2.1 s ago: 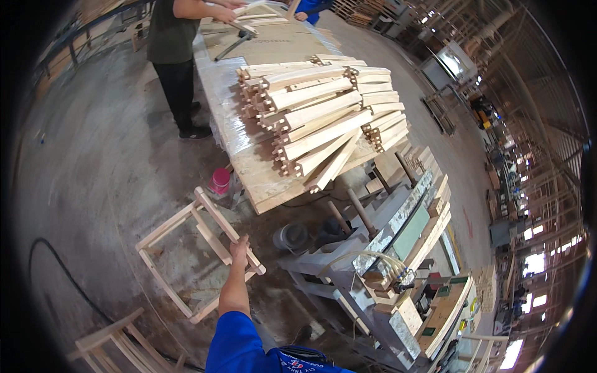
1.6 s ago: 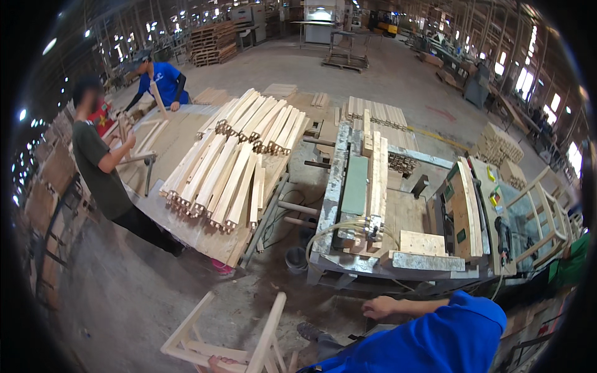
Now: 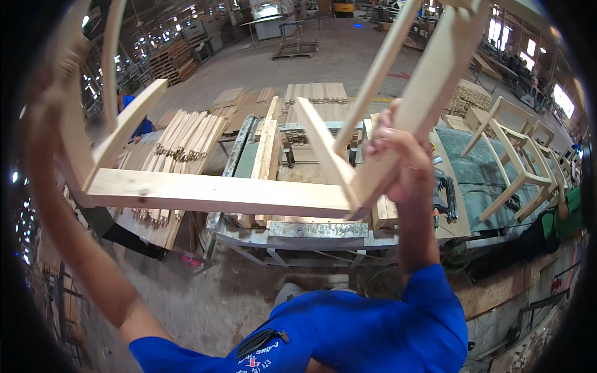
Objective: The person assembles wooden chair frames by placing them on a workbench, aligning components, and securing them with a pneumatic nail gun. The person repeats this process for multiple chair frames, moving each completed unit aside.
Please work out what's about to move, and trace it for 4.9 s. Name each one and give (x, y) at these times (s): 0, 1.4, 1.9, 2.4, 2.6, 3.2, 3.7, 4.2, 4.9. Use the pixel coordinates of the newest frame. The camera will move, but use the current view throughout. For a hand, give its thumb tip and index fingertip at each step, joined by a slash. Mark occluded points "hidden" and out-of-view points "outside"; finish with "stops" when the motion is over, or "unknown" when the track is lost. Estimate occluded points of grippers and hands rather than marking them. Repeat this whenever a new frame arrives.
wooden chair frame: (252, 121) (313, 121) (321, 153) (324, 153) (321, 156) (321, 173) (320, 174) (322, 175) (322, 180)
right hand: (385, 133)/(390, 102) (378, 142)/(379, 137) (364, 166)/(365, 163) (363, 164)/(366, 159) (335, 177)/(341, 180) (324, 197)/(331, 209) (318, 196)/(326, 206) stops

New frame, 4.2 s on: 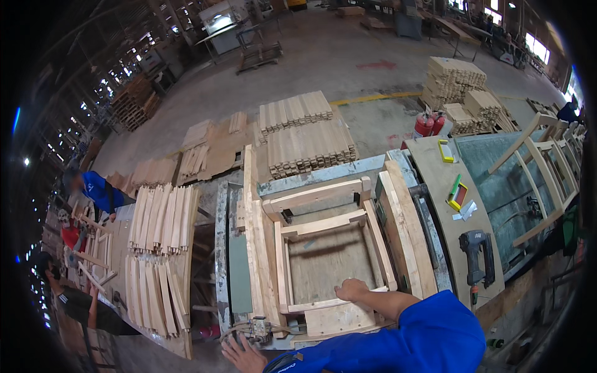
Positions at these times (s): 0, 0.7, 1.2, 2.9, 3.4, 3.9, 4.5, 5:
dark mallet: hidden hidden hidden hidden (273, 161) (417, 176) hidden hidden
black valve lever: hidden (241, 330) (244, 333) (256, 343) stops
left hand: (253, 344)/(233, 332) (251, 339)/(241, 327) (250, 340)/(242, 328) (328, 288)/(323, 292) (329, 295)/(325, 299) (325, 286)/(321, 287) stops

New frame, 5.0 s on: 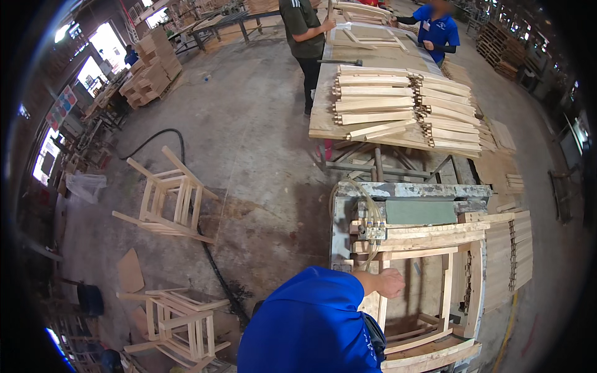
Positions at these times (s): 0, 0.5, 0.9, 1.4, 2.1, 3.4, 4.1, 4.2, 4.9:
gray pneumatic nail gun: hidden hidden outside (391, 366) (389, 355) (439, 348) (442, 350) (441, 351) (447, 295)
left hand: (400, 295)/(396, 289) (395, 303)/(393, 299) (380, 365)/(380, 360) (386, 368)/outside (391, 359)/(385, 367) (431, 342)/(427, 343) (442, 333)/(449, 327) (441, 333)/(449, 327) (463, 279)/(457, 287)
right hand: (437, 344)/(437, 347) (434, 359)/(429, 359) outside (417, 346)/(400, 350) (407, 329)/(395, 337) (454, 338)/(445, 340) (447, 343)/(444, 344) (446, 343)/(444, 343) (437, 311)/(455, 303)

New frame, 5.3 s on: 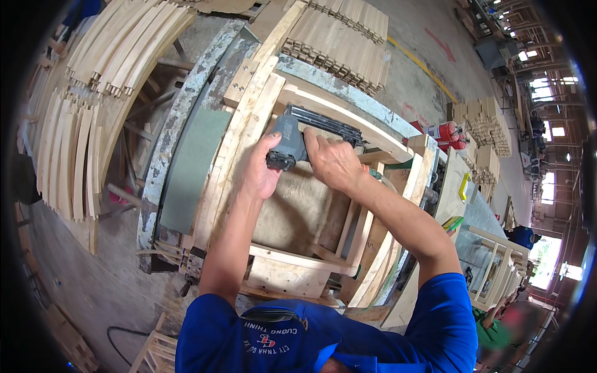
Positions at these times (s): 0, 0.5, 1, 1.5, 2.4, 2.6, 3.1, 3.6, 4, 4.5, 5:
wooden chair frame: (312, 191) (312, 191) (312, 191) (312, 191) (312, 191) (312, 191) (312, 191) (312, 191) (309, 184) (311, 185) (331, 192)
gray pneumatic nail gun: (303, 138) (318, 146) (304, 146) (300, 228) (280, 241) (280, 244) (395, 281) (422, 282) (419, 287) stops
black valve lever: (185, 288) (185, 288) (185, 288) (185, 288) (185, 288) (185, 288) (180, 267) hidden hidden hidden hidden
left hand: (272, 134)/(283, 130) (279, 153)/(291, 154) (287, 159)/(296, 161) (277, 241)/(289, 236) (258, 251)/(273, 245) (258, 254)/(274, 252) (183, 263)/(172, 254) (229, 236)/(219, 219) (266, 212)/(270, 190) (264, 188)/(270, 167) (248, 199)/(255, 149)
right hand: (317, 155)/(312, 131) (310, 154)/(315, 149) (294, 146)/(298, 150) (314, 198)/(290, 216) (289, 211)/(270, 230) (294, 215)/(273, 233) (407, 274)/(391, 281) (421, 282)/(431, 281) (406, 274)/(416, 269) (346, 228)/(353, 226) (373, 250)/(379, 244)

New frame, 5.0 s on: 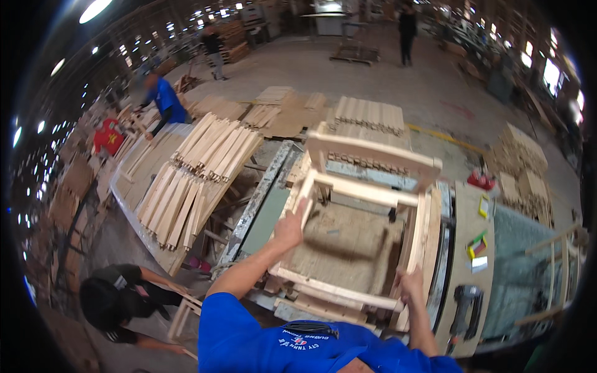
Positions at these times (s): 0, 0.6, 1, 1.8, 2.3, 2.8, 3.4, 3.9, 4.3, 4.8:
wooden chair frame: (354, 228) (431, 212) (507, 276) (557, 261) (546, 265) (548, 268) (534, 279) stops
left hand: (301, 231)/(304, 202) (263, 187)/(266, 163) (450, 241)/(457, 237) (545, 256)/(541, 258) (544, 245)/(540, 246) (545, 245)/(536, 254) (341, 307)/(342, 311) (242, 353)/(245, 353) (225, 348)/(231, 347) (202, 303)/(208, 311)
right hand: (399, 272)/(404, 267) (527, 293)/(537, 283) unknown

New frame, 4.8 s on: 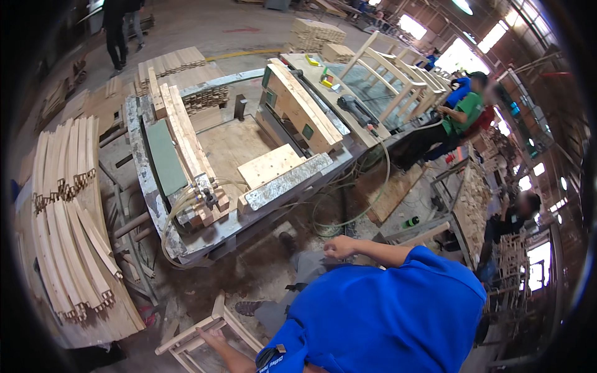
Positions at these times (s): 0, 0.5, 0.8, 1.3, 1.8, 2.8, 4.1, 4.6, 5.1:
wooden chair frame: (207, 345) (206, 349) outside outside outside (337, 56) (240, 97) (234, 118) (226, 130)
left hand: (189, 323)/(201, 325) (189, 346)/(196, 347) outside unknown
right hand: (326, 254)/(326, 251) (332, 267)/(333, 265) (283, 265)/(282, 259) outside/(270, 372) (324, 341)/(300, 333) (398, 86)/(393, 75) (300, 91)/(297, 88) (282, 97)/(283, 95) (248, 141)/(260, 152)

